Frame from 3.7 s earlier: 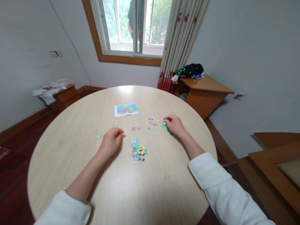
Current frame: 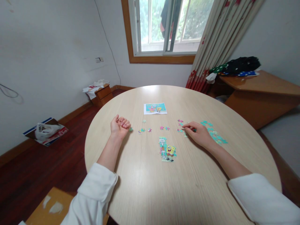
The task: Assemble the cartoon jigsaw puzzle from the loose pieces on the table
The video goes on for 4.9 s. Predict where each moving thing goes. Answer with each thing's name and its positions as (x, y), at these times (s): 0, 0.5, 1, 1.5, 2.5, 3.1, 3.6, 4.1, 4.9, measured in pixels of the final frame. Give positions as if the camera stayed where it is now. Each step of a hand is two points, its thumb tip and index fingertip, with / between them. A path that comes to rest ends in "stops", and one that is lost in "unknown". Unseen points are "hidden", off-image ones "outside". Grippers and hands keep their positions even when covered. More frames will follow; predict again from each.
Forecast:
left hand: (119, 115)/(118, 122) (120, 116)/(117, 125) (121, 115)/(120, 123) (142, 125)/(137, 128) (150, 130)/(151, 133) (146, 129)/(149, 132) (146, 129)/(148, 131) (145, 131)/(148, 133) (146, 131)/(150, 129)
right hand: (185, 128)/(182, 129) (185, 128)/(182, 129) (185, 128)/(182, 129) (184, 129)/(181, 129) (184, 128)/(181, 129) (183, 128)/(181, 130) (185, 128)/(181, 129) (180, 131)/(178, 129) (181, 129)/(180, 131)

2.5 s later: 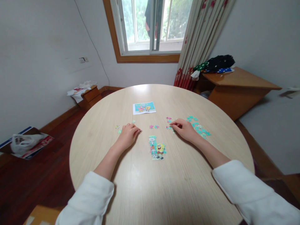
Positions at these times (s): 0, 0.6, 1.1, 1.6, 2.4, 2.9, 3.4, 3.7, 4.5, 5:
teal and pink puzzle piece: (168, 128) (168, 128) (168, 128) (168, 128) (169, 127) (169, 126) (170, 125) (170, 124) (171, 124) (172, 122)

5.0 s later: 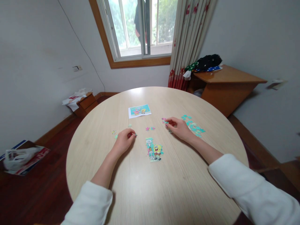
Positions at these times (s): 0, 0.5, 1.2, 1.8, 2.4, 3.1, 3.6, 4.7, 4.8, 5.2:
pink and white puzzle piece: (135, 134) (136, 134) (140, 138) (143, 140) (145, 146) (147, 149) stops
left hand: (134, 135)/(135, 136) (133, 134)/(135, 135) (137, 138)/(140, 139) (141, 140)/(141, 141) (145, 147)/(142, 147) (146, 148)/(144, 149) stops

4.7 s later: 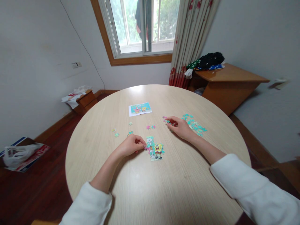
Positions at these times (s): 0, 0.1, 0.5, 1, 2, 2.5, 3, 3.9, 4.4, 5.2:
pink and white puzzle piece: (148, 149) (148, 149) (148, 149) (148, 149) (143, 139) (135, 132) (130, 131) hidden hidden hidden
teal and pink puzzle piece: (167, 121) (167, 121) (167, 121) (167, 121) (172, 117) (172, 118) (170, 120) (158, 131) (155, 135) (153, 138)
left hand: (145, 147)/(145, 148) (145, 147)/(145, 148) (144, 147)/(145, 148) (146, 147)/(145, 148) (144, 139)/(142, 138) (136, 131)/(133, 130) (132, 128)/(131, 127) (142, 132)/(141, 132) (151, 140)/(152, 133) (152, 140)/(154, 137)
right hand: (167, 124)/(164, 121) (167, 124)/(164, 121) (166, 124)/(163, 120) (166, 124)/(163, 120) (171, 118)/(171, 116) (171, 118)/(171, 116) (169, 118)/(170, 116) (158, 131)/(158, 130) (155, 134)/(155, 131) (153, 135)/(153, 132)

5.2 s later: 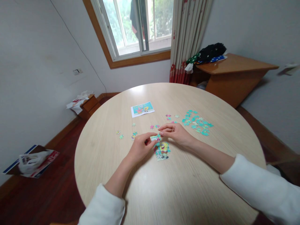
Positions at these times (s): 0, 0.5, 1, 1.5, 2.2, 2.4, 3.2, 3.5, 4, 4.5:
teal and pink puzzle piece: (157, 138) (154, 141) (153, 142) (151, 143) stops
left hand: (157, 140)/(158, 137) (153, 139)/(152, 137) (151, 141)/(150, 140) (151, 143)/(149, 143) stops
right hand: (158, 135)/(158, 132) (160, 131)/(160, 129) (160, 131)/(160, 129) (160, 131)/(160, 129) (161, 131)/(159, 129) (161, 131)/(159, 129) (161, 139)/(158, 139) stops

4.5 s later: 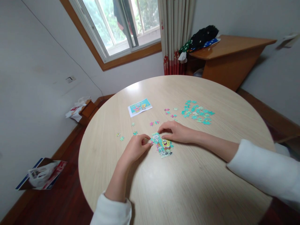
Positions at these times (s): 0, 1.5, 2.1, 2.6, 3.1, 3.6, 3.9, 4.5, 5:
left hand: (153, 143)/(151, 142) (145, 141)/(153, 141) (145, 141)/(154, 142) (145, 142)/(153, 141) (145, 141)/(153, 142) (144, 135)/(148, 134) (138, 136)/(138, 128) (137, 133)/(135, 129) (138, 132)/(134, 128)

